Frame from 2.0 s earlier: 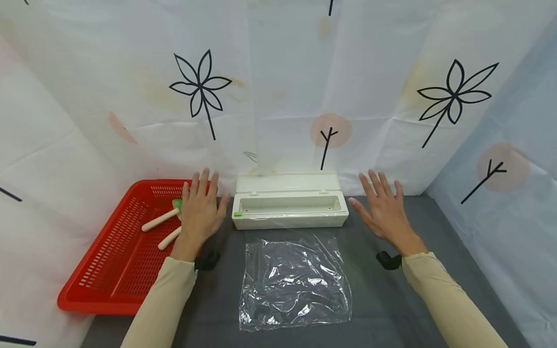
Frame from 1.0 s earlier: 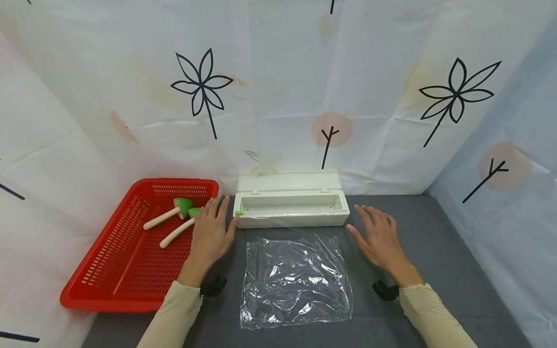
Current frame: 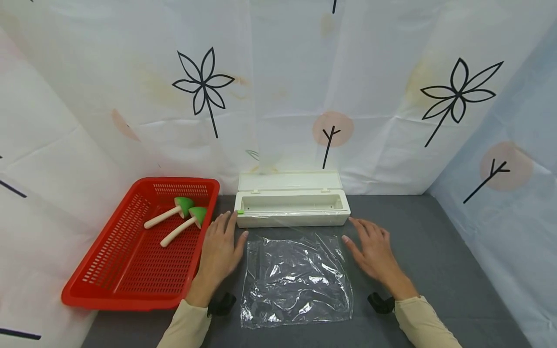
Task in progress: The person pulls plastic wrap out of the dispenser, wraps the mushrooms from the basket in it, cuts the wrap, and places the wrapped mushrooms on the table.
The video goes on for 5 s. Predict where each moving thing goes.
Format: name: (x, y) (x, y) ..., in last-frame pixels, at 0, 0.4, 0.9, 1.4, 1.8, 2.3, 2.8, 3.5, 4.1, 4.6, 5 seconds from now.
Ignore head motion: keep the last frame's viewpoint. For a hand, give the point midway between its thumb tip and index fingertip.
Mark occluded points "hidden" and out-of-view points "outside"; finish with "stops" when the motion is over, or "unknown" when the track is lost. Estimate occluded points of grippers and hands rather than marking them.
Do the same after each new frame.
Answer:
clear plastic wrap sheet: (297, 279) (297, 279) (297, 279) (297, 279) (296, 279) (295, 278) (295, 275) (297, 249) (296, 213) (297, 201) (297, 199)
left hand: (239, 223) (240, 230) (242, 241) (244, 256) (247, 267) (247, 261) (248, 264) (242, 230) (235, 189) (235, 179) (234, 176)
right hand: (347, 230) (344, 235) (342, 252) (342, 268) (341, 272) (339, 270) (341, 270) (349, 237) (353, 194) (357, 185) (358, 183)

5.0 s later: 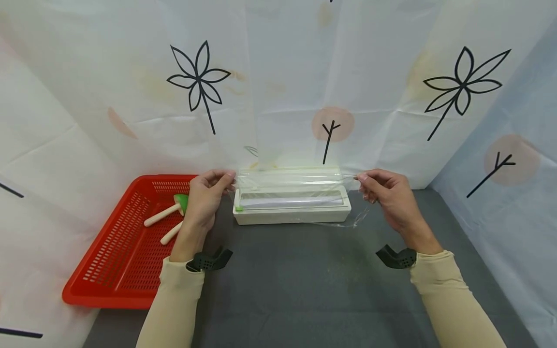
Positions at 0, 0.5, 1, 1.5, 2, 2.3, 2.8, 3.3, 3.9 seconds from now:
clear plastic wrap sheet: (296, 197) (297, 206) (296, 225) (298, 244) (298, 258) (297, 263) (297, 265) (294, 258) (296, 256)
left hand: (232, 174) (234, 183) (240, 205) (248, 228) (251, 246) (250, 252) (250, 250) (251, 240) (250, 238)
right hand: (358, 179) (358, 189) (352, 212) (346, 230) (340, 249) (339, 257) (340, 256) (337, 242) (337, 238)

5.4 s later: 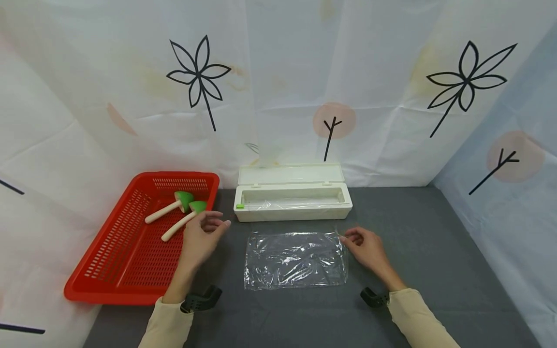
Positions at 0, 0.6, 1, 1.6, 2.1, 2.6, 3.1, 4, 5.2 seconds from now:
green-capped toy mushroom: (186, 218) (186, 218) (186, 218) (186, 218) (186, 218) (186, 218) (187, 219) (186, 218) (188, 198)
left hand: (223, 219) (210, 214) (197, 207) (185, 204) (179, 210) (176, 218) (175, 223) (174, 225) (169, 206)
right hand: (343, 237) (336, 249) stops

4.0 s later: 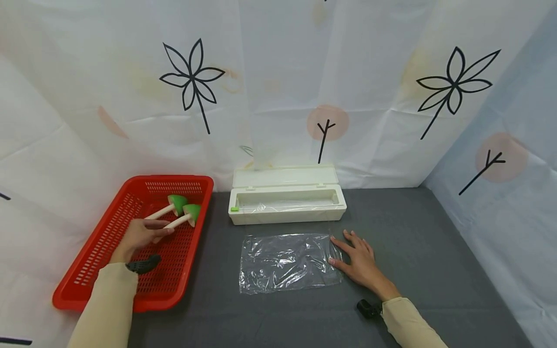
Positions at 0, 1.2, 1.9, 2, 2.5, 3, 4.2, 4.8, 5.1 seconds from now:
green-capped toy mushroom: (181, 220) (182, 201) (241, 214) (250, 217) (284, 232) (293, 234) (293, 241) (291, 240) (290, 238)
left hand: (168, 228) (163, 210) (224, 221) (233, 224) (270, 238) (280, 240) (283, 246) (282, 246) (278, 245)

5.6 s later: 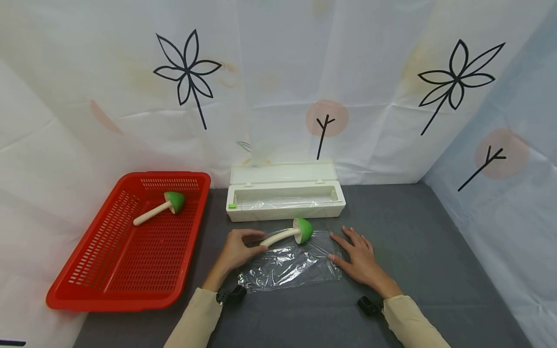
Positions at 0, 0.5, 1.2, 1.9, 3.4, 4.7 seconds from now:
clear plastic wrap sheet: (290, 257) (290, 257) (290, 257) (290, 257) (290, 223) (291, 218)
left hand: (265, 243) (253, 252) (248, 273) (246, 287) (242, 210) (245, 206)
right hand: (331, 247) (332, 246) (334, 254) (336, 274) (337, 217) (338, 207)

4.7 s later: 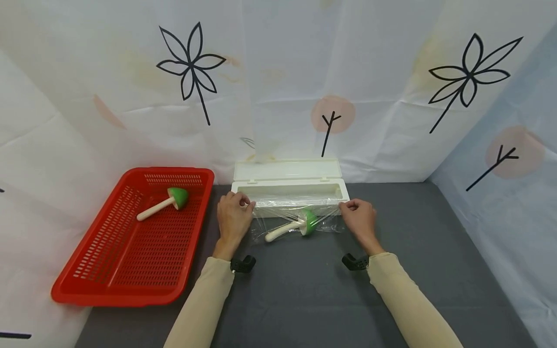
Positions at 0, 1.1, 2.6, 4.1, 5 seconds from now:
left hand: (249, 203) (240, 205) (253, 208) (272, 214) (271, 214)
right hand: (342, 206) (334, 203) (336, 202) (299, 210) (320, 204)

